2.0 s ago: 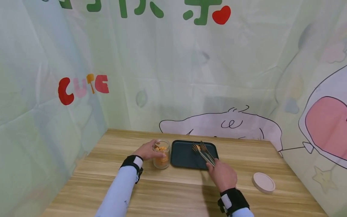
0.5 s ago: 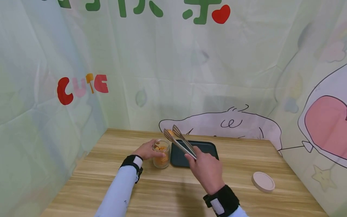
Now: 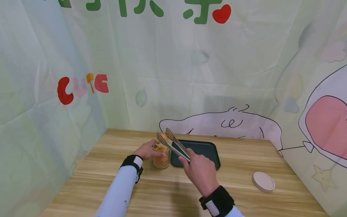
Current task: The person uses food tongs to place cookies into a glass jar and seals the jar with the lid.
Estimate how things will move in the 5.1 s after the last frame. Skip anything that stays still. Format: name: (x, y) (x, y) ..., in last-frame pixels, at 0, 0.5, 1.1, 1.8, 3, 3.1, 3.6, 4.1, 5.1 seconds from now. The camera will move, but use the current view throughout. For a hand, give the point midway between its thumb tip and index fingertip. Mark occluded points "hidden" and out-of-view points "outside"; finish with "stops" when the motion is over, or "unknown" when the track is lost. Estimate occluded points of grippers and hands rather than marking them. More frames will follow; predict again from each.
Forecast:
metal food tongs: (181, 150) (180, 150) (184, 148) (197, 146) (216, 154) (216, 155) (215, 158) (214, 160) (215, 162)
small orange cookie: (164, 137) (162, 147) (162, 147) (162, 147) hidden hidden hidden hidden hidden
right hand: (187, 154) (187, 155) (190, 155) (202, 151) (224, 159) (224, 159) (222, 163) (221, 164) (238, 161)

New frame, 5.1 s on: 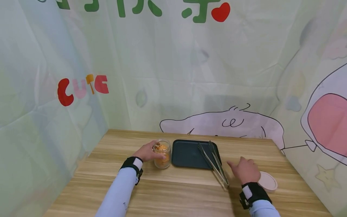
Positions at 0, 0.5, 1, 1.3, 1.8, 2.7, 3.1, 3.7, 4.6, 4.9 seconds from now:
glass jar of cookies: (162, 154) (162, 154) (162, 154) (162, 154) (163, 159) (182, 171) stops
round white jar lid: (266, 181) (266, 181) (263, 178) (250, 170) (232, 167) (203, 167) (195, 167) (192, 168) (195, 168) (195, 168)
left hand: (166, 149) (166, 149) (166, 149) (166, 149) (169, 153) (192, 169) (196, 170) stops
right hand: (239, 161) (260, 172) (259, 173) (249, 164) (232, 160) (204, 160) (197, 159) (194, 160) (196, 164) (195, 163)

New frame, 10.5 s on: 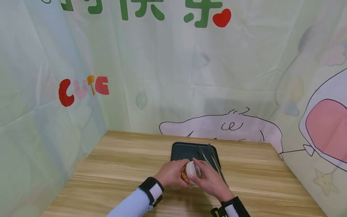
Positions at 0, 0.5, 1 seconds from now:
right hand: (193, 166) (198, 160) unknown

